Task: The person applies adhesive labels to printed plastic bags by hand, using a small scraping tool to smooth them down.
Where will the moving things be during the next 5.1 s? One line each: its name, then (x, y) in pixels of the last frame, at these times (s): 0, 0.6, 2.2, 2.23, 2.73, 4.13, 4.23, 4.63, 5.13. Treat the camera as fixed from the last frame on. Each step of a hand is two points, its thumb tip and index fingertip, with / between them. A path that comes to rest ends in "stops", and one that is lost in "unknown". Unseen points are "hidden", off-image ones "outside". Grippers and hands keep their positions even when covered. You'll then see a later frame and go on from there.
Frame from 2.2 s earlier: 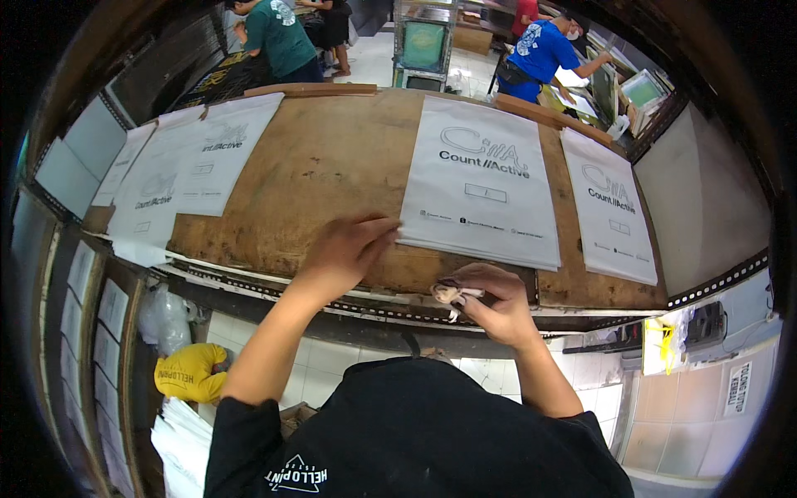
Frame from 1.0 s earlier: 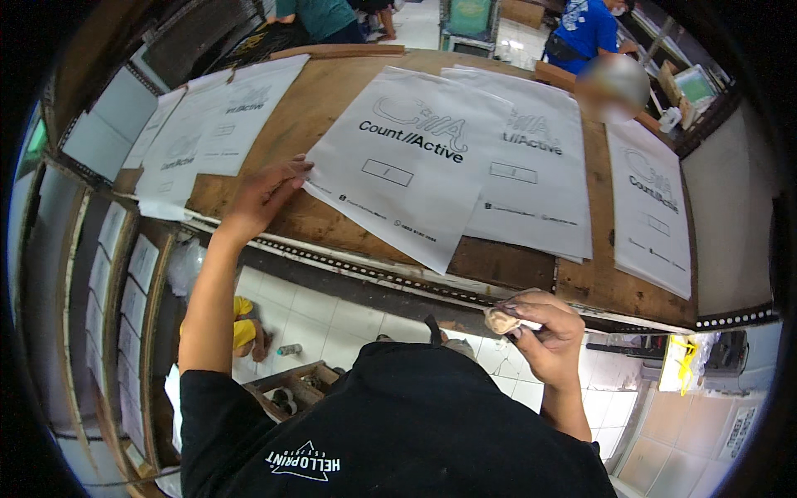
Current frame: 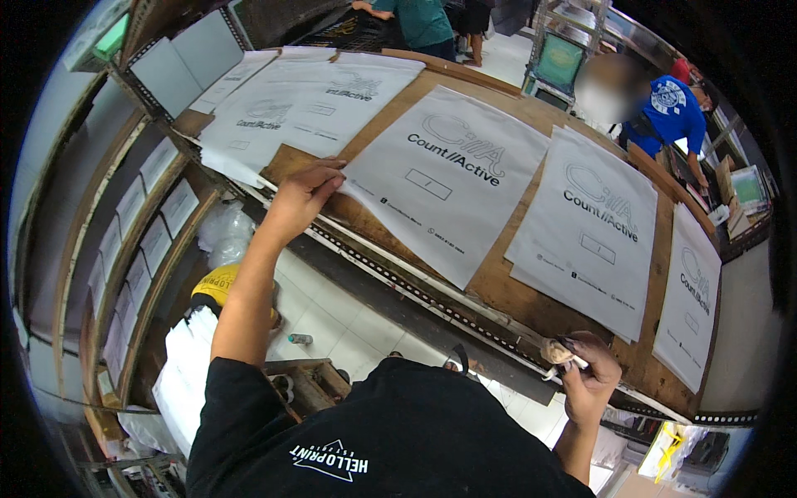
small stained beige rag: (557, 354) (557, 346) (458, 364) (464, 368) (475, 377) (405, 435) (414, 423) (419, 410) (447, 410)
translucent white plastic bottle: hidden hidden hidden hidden (282, 466) (250, 451) (254, 447) (277, 466) outside
left hand: (337, 183)/(337, 176) (375, 259)/(361, 213) (383, 291)/(344, 228) (381, 303)/(343, 242) (402, 393)/(391, 375) (268, 435)/(248, 450) (264, 434)/(251, 442) (267, 461)/(240, 453) (388, 485)/(363, 472)
right hand: (559, 365)/(568, 348) (559, 361)/(572, 342) (478, 369)/(469, 351) (482, 371)/(474, 354) (486, 382)/(475, 367) (410, 433)/(400, 427) (422, 423)/(412, 415) (430, 415)/(418, 395) (463, 415)/(446, 394)

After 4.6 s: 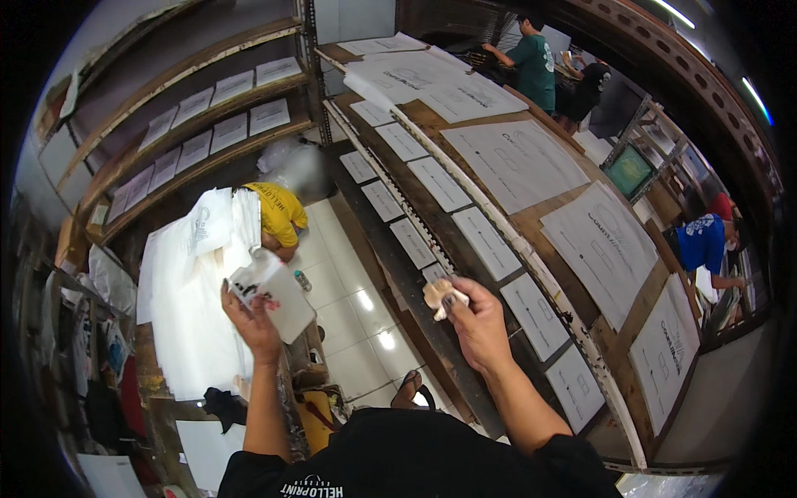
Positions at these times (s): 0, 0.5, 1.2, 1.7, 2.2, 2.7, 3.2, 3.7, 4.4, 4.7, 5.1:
small stained beige rag: (440, 295) (476, 278) (479, 297) (440, 301) (403, 288) (402, 336) (433, 319) (518, 297) (577, 273) (504, 153) (459, 138)
translucent white plastic bottle: (271, 296) (443, 304) (464, 284) (394, 269) (342, 304) (264, 315) (244, 305) stops
left hand: (258, 296)/(233, 281) (398, 322)/(410, 263) (428, 316)/(473, 269) (404, 301)/(446, 264) (370, 320)/(368, 281) (262, 311)/(243, 310) (245, 305)/(221, 307) (309, 252)/(290, 234) (472, 170)/(446, 134) (473, 174)/(446, 135) (476, 175)/(448, 136)
right hand: (448, 300)/(444, 283) (487, 286)/(480, 266) (486, 307)/(485, 293) (447, 303)/(442, 295) (421, 293)/(411, 279) (408, 335)/(403, 327) (443, 322)/(439, 310) (529, 302)/(524, 289) (587, 276)/(584, 272) (516, 160)/(511, 148) (471, 139)/(465, 134)

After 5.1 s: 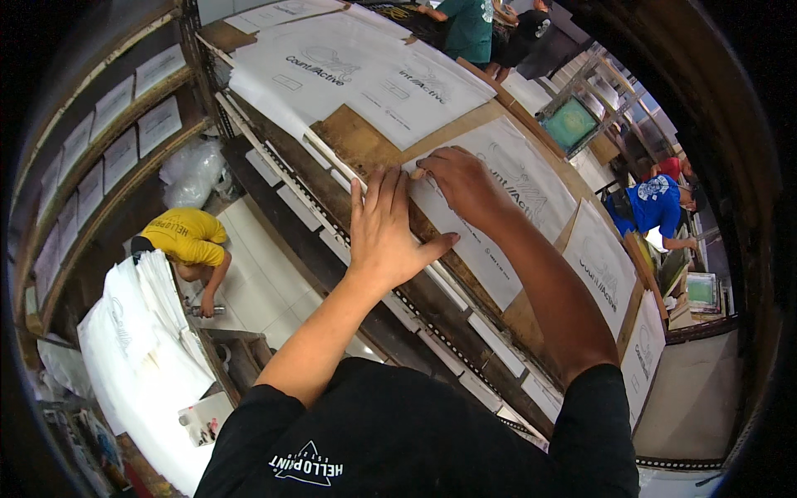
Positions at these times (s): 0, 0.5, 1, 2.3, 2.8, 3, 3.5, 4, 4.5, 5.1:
small stained beige rag: (417, 173) (443, 201) (492, 270) (462, 234) (499, 278) (506, 277) (503, 215) (513, 206) (510, 204) (515, 221)
right hand: (435, 174)/(425, 166) (459, 200)/(445, 197) (512, 276)/(494, 268) (479, 230)/(467, 229) (519, 282)/(503, 276) (520, 278)/(505, 275) (521, 216)/(502, 206) (529, 211)/(516, 198) (527, 209)/(512, 193) (529, 222)/(513, 210)

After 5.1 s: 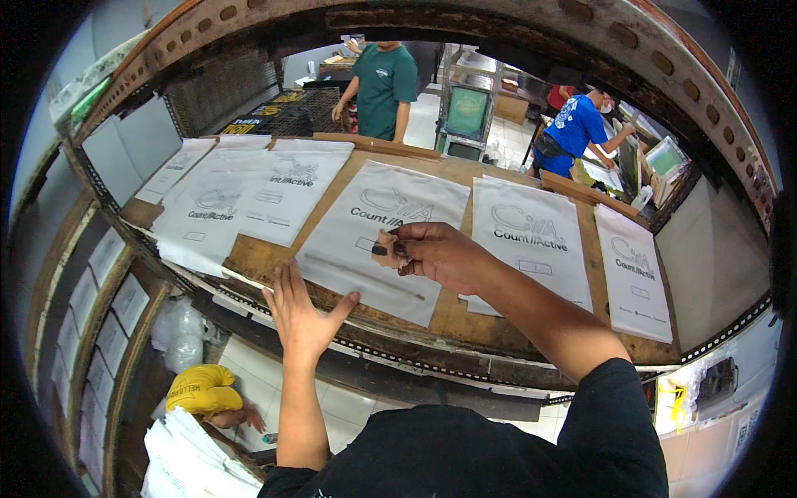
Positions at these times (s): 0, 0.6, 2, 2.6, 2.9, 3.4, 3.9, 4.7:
small stained beige rag: (387, 250) (388, 240) (385, 244) (372, 258) (365, 261) (362, 257) (367, 271) (374, 266)
left hand: (354, 299)/(290, 264) (356, 300)/(288, 264) (350, 251)/(346, 243) (348, 263)/(330, 245) (340, 264)/(319, 240) (344, 262)/(317, 238) (351, 277)/(313, 238) (365, 280)/(352, 249)
right hand: (396, 244)/(385, 242) (400, 241)/(389, 230) (408, 244)/(397, 233) (394, 261)/(380, 254) (386, 264)/(376, 255) (386, 255)/(374, 257) (384, 255)/(375, 263) (393, 260)/(383, 259)

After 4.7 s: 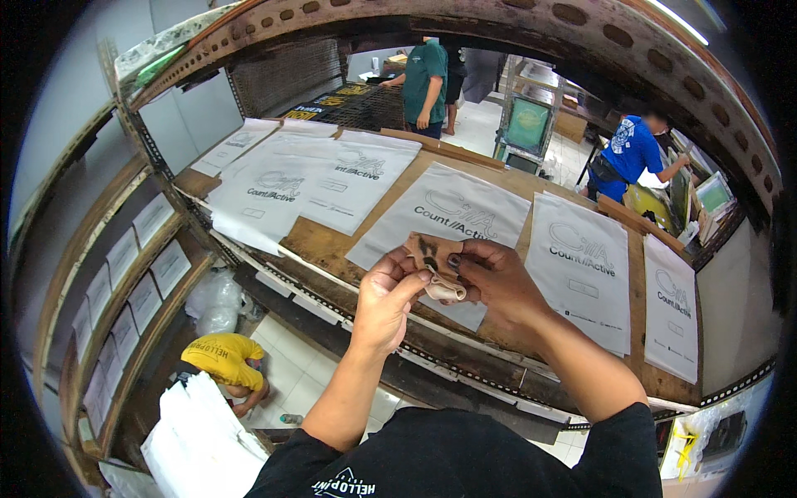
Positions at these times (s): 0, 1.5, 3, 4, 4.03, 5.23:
small stained beige rag: (435, 264) (443, 277) (442, 279) (433, 276) (433, 278) (442, 288)
left hand: (424, 277)/(415, 245) (427, 280)/(414, 245) (432, 286)/(424, 264) (424, 288)/(425, 272) (422, 287)/(423, 271) (429, 293)/(423, 293)
right hand: (453, 261)/(443, 259) (464, 278)/(449, 259) (462, 298)/(466, 271) (450, 291)/(455, 273) (449, 293)/(452, 275) (454, 300)/(445, 281)

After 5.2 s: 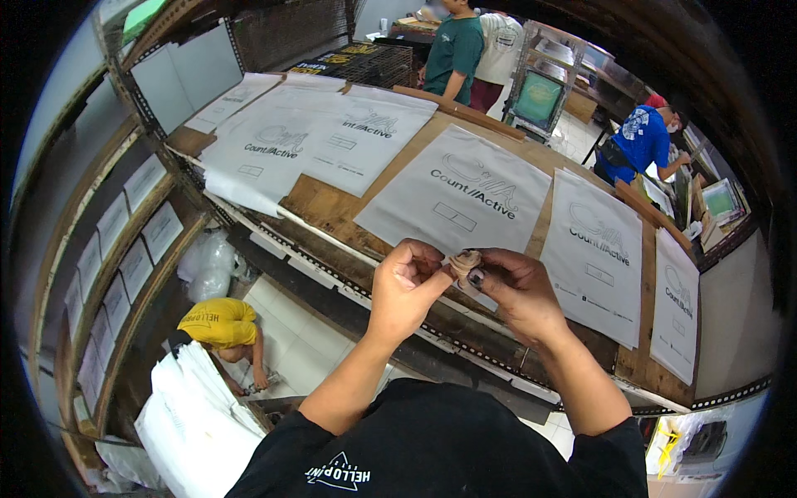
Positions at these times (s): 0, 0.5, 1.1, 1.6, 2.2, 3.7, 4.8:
small stained beige rag: (463, 264) (405, 201) (377, 213) (462, 266) (395, 214) (387, 217) (466, 272)
left hand: (449, 268)/(442, 268) (399, 279)/(359, 265) (406, 278)/(361, 239) (403, 274)/(361, 236) (405, 271)/(363, 236) (408, 270)/(365, 236) (404, 271)/(359, 235)
right hand: (476, 278)/(466, 256) (421, 207)/(410, 194) (391, 211)/(384, 212) (476, 263)/(465, 267) (403, 209)/(398, 208) (400, 210)/(390, 209) (482, 269)/(468, 272)

